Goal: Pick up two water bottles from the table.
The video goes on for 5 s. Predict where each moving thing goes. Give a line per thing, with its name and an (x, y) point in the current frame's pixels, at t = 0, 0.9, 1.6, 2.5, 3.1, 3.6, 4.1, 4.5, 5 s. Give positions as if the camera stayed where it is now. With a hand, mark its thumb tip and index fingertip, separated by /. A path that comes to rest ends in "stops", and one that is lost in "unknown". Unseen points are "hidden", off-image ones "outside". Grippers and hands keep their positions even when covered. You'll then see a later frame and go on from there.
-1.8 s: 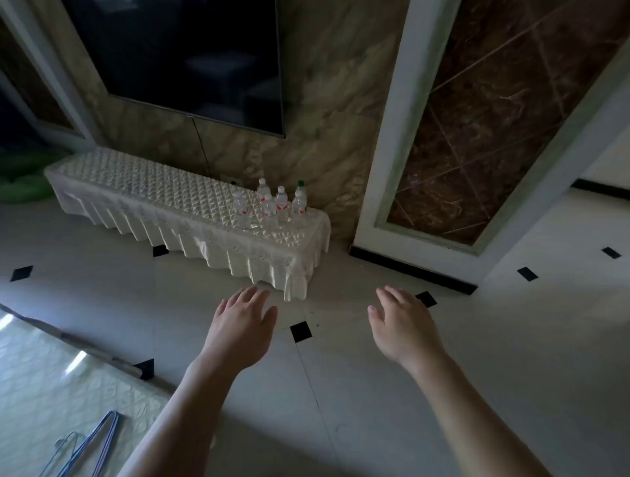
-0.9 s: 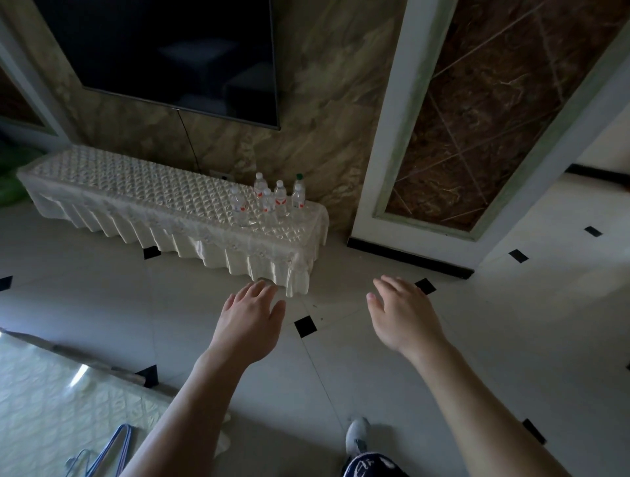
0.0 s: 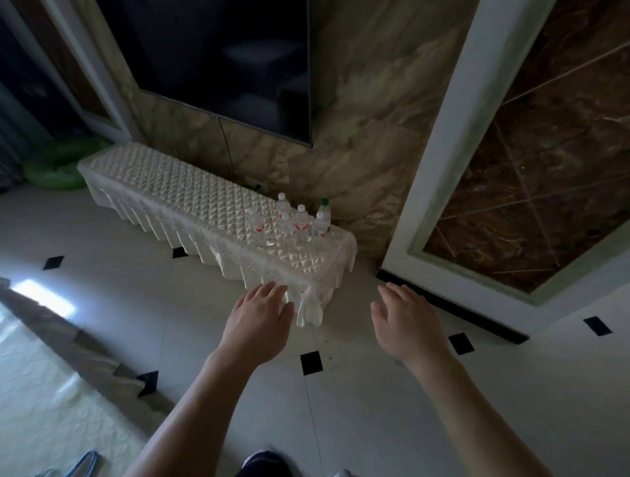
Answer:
clear water bottle with white cap: (286, 230) (286, 230) (286, 230) (286, 230) (288, 233) (288, 228) (288, 208) (290, 162) (290, 139)
clear water bottle with white cap: (320, 230) (320, 230) (320, 230) (320, 230) (322, 231) (322, 229) (326, 201) (330, 157) (336, 129)
left hand: (291, 301)/(286, 284) (260, 206)/(262, 202) (284, 174)/(282, 173) (287, 212)/(281, 201) (291, 233)/(288, 219) (292, 228)/(288, 215) (294, 207)/(289, 192) (298, 160)/(287, 144) (300, 134)/(287, 116)
right hand: (374, 300)/(379, 281) (320, 205)/(327, 203) (336, 174)/(337, 179) (317, 209)/(325, 205) (312, 228)/(324, 218) (313, 227)/(323, 218) (315, 198)/(324, 190) (321, 154)/(331, 141) (328, 125)/(336, 109)

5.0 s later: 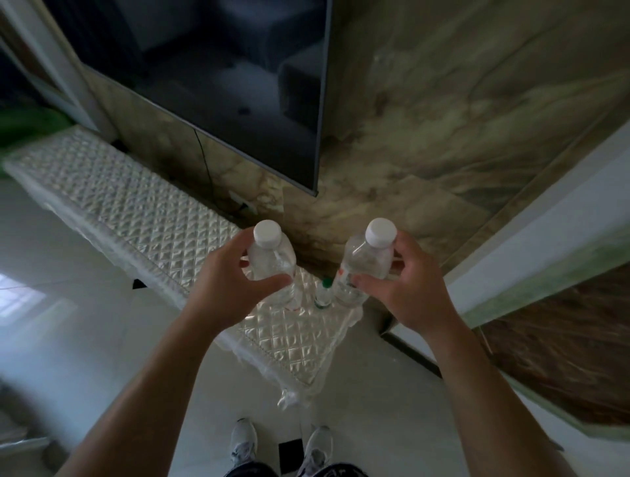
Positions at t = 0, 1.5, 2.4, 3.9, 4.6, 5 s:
clear water bottle with white cap: (273, 264) outside outside outside outside outside
clear water bottle with white cap: (363, 263) outside outside outside outside outside
left hand: (291, 281)/(267, 232) outside outside outside outside outside
right hand: (351, 277)/(369, 234) outside outside outside outside outside

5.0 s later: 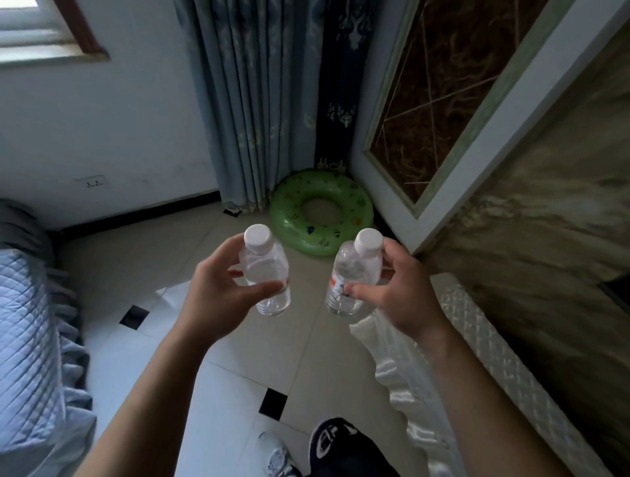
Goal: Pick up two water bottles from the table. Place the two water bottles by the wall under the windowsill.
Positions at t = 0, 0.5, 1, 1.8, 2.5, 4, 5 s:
clear water bottle with white cap: (266, 270) (162, 99) (107, 5) outside outside (17, 148) (56, 197)
clear water bottle with white cap: (354, 272) (271, 171) (213, 105) (47, 75) outside (64, 166) (92, 210)
left hand: (284, 288)/(266, 237) (220, 199)/(205, 161) (178, 137)/(161, 103) (20, 102)/(6, 71) outside (61, 187)/(51, 176) (86, 221)/(80, 213)
right hand: (344, 289)/(356, 248) (273, 198)/(281, 167) (219, 138)/(226, 110) (70, 108)/(84, 79) (22, 77)/(28, 58) (75, 181)/(74, 169) (97, 221)/(99, 210)

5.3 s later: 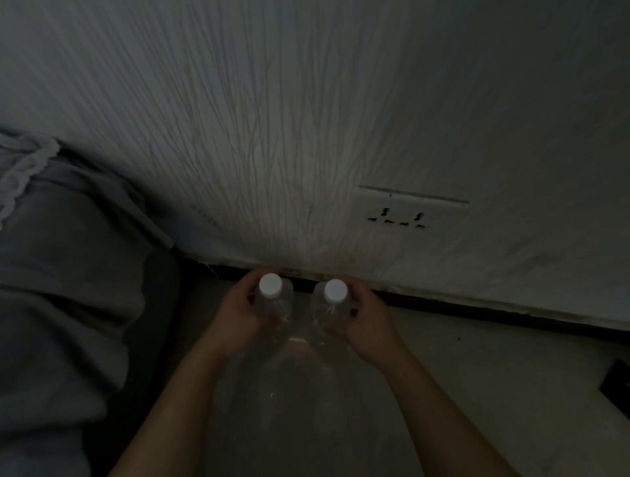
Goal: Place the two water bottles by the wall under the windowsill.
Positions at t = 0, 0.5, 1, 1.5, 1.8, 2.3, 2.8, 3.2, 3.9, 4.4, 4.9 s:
clear water bottle with white cap: (274, 305) (274, 312) (282, 317) (282, 317) (282, 317) (282, 317) (282, 317) (282, 317) hidden hidden hidden
clear water bottle with white cap: (330, 309) (331, 314) (339, 320) (339, 320) (339, 320) (339, 320) (339, 320) (339, 320) (339, 320) (339, 320) hidden
left hand: (290, 303)/(282, 272) (285, 309)/(280, 276) (288, 328)/(276, 270) (304, 297)/(284, 245) (327, 159)/(276, 99) unknown
right hand: (317, 321)/(329, 283) (316, 326)/(330, 287) (325, 330)/(342, 284) (390, 319)/(413, 254) outside/(615, 175) unknown

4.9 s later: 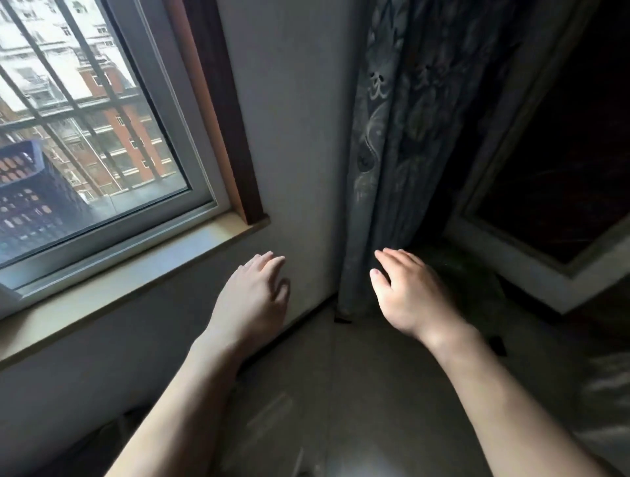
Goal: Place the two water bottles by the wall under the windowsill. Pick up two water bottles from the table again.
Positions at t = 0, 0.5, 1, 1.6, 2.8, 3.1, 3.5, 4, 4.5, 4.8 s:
left hand: (285, 277)/(282, 254) (455, 299)/(442, 288) outside/(612, 301) outside outside outside outside outside unknown
right hand: (374, 270)/(378, 251) (557, 312)/(550, 287) outside outside outside outside outside unknown

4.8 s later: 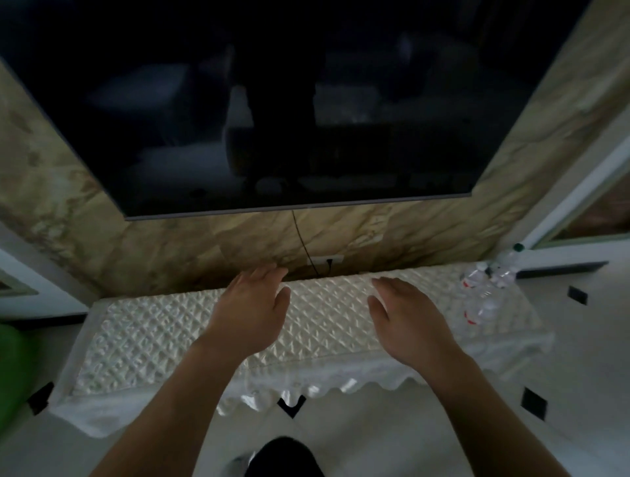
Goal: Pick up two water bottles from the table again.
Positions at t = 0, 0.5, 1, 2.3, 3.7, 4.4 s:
clear water bottle with white cap: (479, 312) (479, 312) (479, 312) (479, 312) (478, 312) (487, 297)
clear water bottle with white cap: (502, 277) (502, 277) (502, 277) (502, 277) (501, 277) (513, 268)
left hand: (287, 286)/(284, 266) (397, 268)/(386, 255) (472, 220)/(457, 213) (572, 239)/(552, 232) (489, 322)/(473, 300) (498, 307)/(481, 287)
right hand: (371, 296)/(373, 275) (472, 284)/(465, 273) (539, 237)/(532, 229) (612, 233)/(592, 225) (501, 284)/(502, 272) (512, 273)/(514, 262)

